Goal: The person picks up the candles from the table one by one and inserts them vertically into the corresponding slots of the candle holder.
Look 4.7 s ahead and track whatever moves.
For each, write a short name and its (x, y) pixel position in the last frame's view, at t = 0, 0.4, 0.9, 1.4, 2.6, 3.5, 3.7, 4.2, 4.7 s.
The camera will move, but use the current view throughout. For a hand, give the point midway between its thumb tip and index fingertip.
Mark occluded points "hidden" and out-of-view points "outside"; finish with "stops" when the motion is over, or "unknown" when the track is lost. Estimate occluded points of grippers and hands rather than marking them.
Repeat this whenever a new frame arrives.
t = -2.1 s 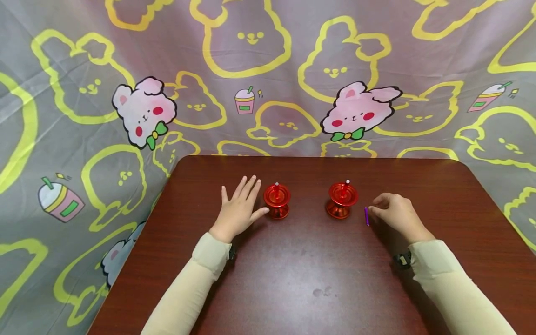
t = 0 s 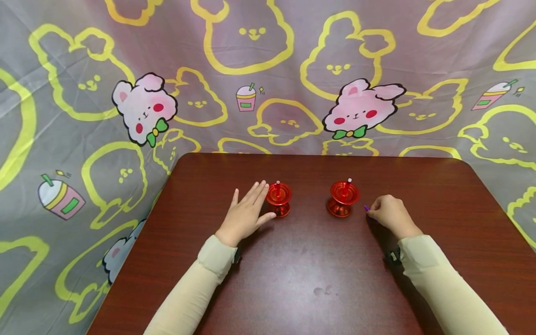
right hand: (371, 216) (370, 215) (372, 210) (373, 210) (371, 209) (367, 208) (367, 208) (365, 208) (361, 207)

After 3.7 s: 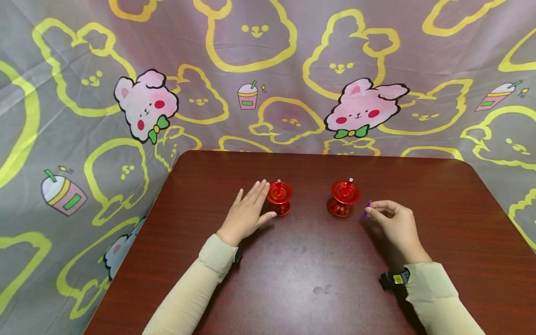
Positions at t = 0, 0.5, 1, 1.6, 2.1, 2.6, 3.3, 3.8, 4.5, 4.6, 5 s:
purple candle: (367, 209) (364, 209) (360, 208) (354, 206) (347, 204) (340, 200) (331, 196) (322, 192) (314, 188) (313, 188) (307, 186)
right hand: (368, 209) (366, 209) (363, 207) (356, 204) (350, 202) (343, 198) (331, 194) (322, 190) (315, 187) (314, 186) (308, 185)

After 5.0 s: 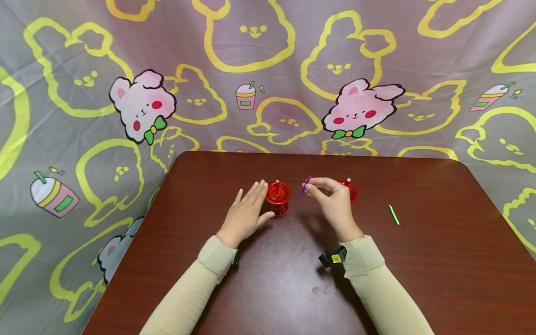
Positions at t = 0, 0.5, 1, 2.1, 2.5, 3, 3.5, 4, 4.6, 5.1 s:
purple candle: (306, 186) (302, 182) (298, 180) (288, 173) (285, 172) (281, 173) stops
right hand: (307, 185) (303, 181) (299, 177) (288, 170) (285, 169) (281, 170) (279, 171) stops

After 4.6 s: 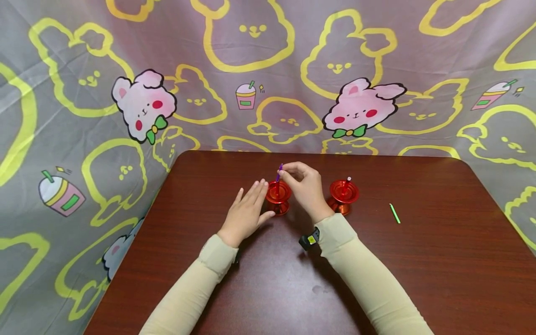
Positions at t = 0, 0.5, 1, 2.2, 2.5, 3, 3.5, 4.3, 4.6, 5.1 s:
right hand: (279, 170) (278, 172) (277, 173) (278, 176) (278, 175) (279, 176) (282, 176) (297, 184) (305, 187) (320, 191)

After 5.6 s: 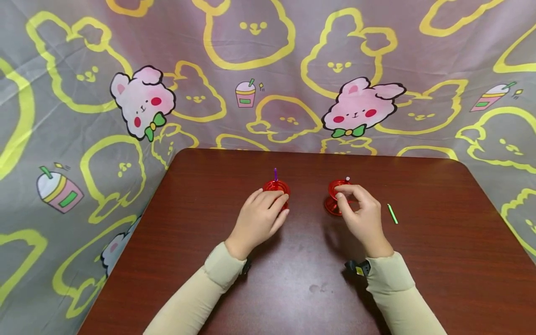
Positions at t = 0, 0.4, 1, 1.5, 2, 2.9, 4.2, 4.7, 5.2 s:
left hand: (287, 204) (297, 201) (316, 198) (328, 201) (332, 201) (335, 202) unknown
right hand: (337, 192) (356, 190) (377, 186) (382, 188) (387, 192) (392, 206) (393, 215) (393, 215) (392, 209)

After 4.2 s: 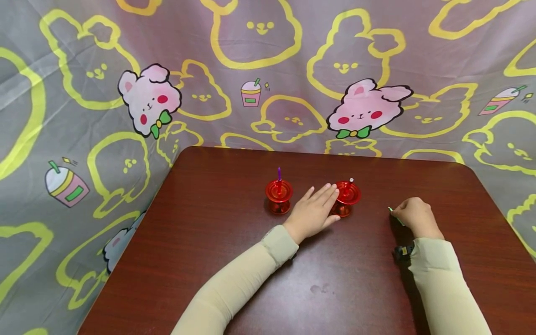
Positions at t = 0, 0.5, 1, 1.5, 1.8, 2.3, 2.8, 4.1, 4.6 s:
green candle: (395, 216) (396, 216) (396, 215) (396, 213) (393, 211) (388, 208) (383, 206) (377, 200) (375, 197)
right hand: (397, 217) (397, 217) (396, 212) (394, 209) (393, 207) (389, 204) (386, 204) (381, 197) (379, 194)

